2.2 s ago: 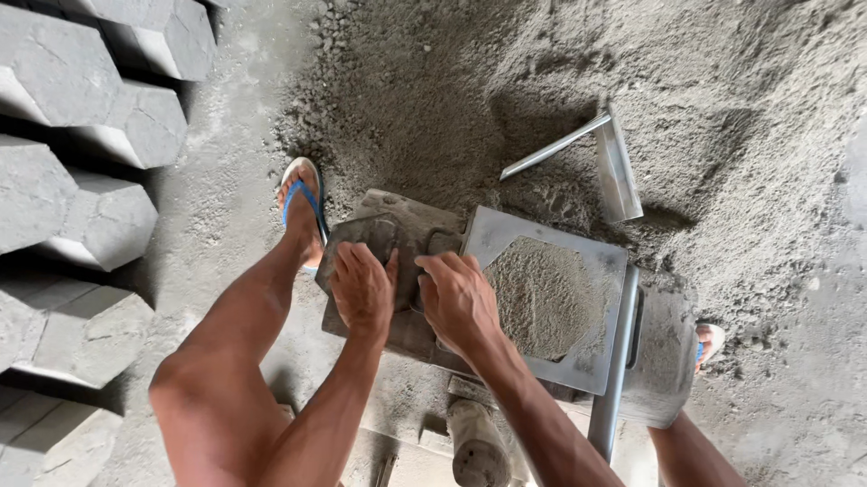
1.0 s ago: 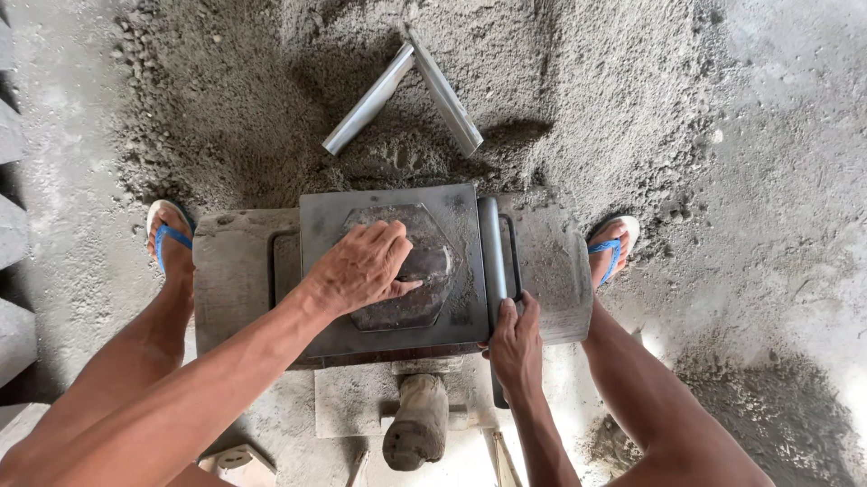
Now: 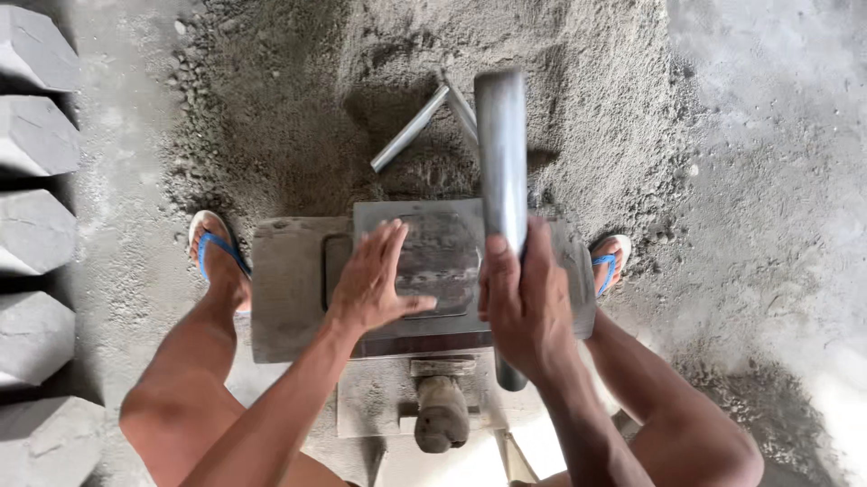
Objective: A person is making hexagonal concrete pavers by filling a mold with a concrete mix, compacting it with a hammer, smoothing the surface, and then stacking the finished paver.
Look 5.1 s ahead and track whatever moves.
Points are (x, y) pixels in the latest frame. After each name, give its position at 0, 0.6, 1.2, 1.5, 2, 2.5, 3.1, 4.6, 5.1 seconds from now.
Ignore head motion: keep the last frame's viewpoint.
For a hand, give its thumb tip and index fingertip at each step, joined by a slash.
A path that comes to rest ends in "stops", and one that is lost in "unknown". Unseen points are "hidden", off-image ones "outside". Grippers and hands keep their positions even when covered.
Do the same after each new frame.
silver metal pipe: (504, 230) (439, 295) (453, 298) (453, 311) (431, 309) (448, 318) (456, 314) (556, 300) (591, 277)
left hand: (439, 316)/(406, 234) (423, 327)/(386, 248) (429, 323)/(392, 244) (432, 326)/(395, 248) (424, 328)/(384, 249) (425, 328)/(385, 249) (432, 325)/(392, 246) (516, 283)/(498, 232) (574, 265)/(570, 238)
right hand: (498, 253)/(493, 241) (428, 258)/(423, 306) (433, 271)/(436, 316) (430, 297)/(441, 331) (439, 289)/(433, 302) (443, 292)/(437, 323) (440, 305)/(444, 332) (542, 275)/(544, 314) (576, 276)/(596, 272)

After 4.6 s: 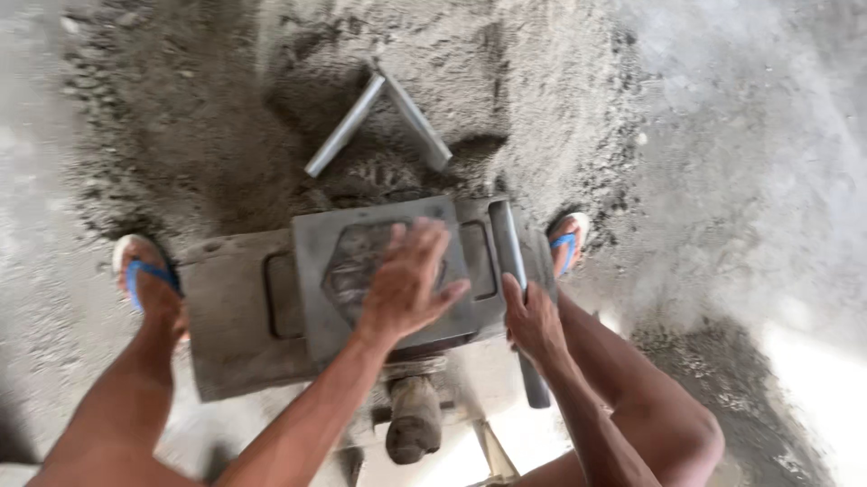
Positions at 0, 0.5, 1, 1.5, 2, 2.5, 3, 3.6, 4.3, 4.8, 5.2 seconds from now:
dark hexagonal press plate with handle: (377, 276) (377, 276) (387, 288) (382, 270) (436, 454) (423, 460) (422, 483) (412, 480) (201, 333) stops
silver metal pipe: (519, 303) (553, 270) (543, 272) stops
square steel mold with side handles: (383, 281) (383, 281) (387, 289) (381, 272) (433, 451) (417, 389) (405, 391) stops
fresh hexagonal concrete paver: hidden hidden hidden hidden hidden (417, 440) (417, 440) (417, 440) (417, 440) (414, 445) (422, 401)
left hand: (474, 295)/(451, 239) (534, 263)/(529, 234) (268, 272)/(287, 292) (261, 246)/(272, 257) (308, 435)/(321, 436) (338, 392)/(337, 389) outside/(416, 460) outside/(412, 466) (221, 327)/(186, 336) (304, 444)/(359, 419) (278, 425)/(319, 390)
right hand: (501, 280)/(507, 319) (539, 271)/(559, 263) (473, 239)/(474, 238) (466, 218)/(465, 219) (525, 382)/(520, 380) (488, 371)/(492, 359) outside/(442, 473) outside/(427, 469) (206, 316)/(176, 317) (485, 410)/(457, 397) (483, 360)/(484, 357)

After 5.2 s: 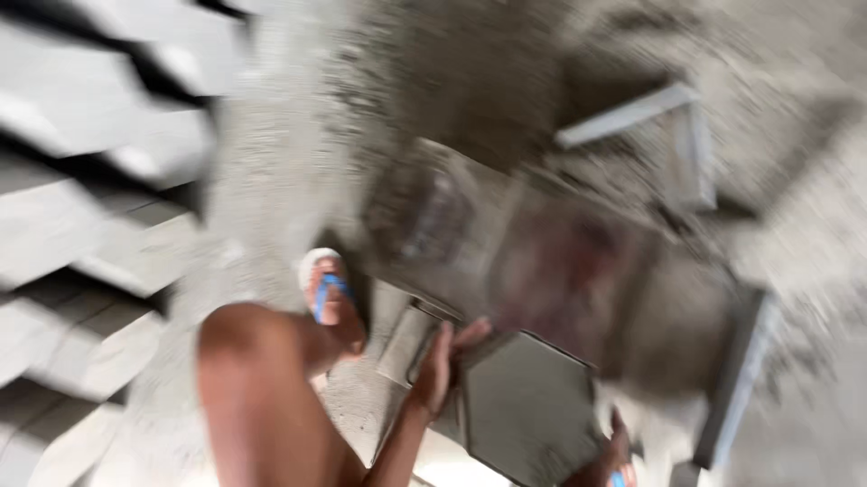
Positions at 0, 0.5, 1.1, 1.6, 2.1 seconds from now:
fresh hexagonal concrete paver: (528, 409) hidden outside (191, 137) (255, 165)

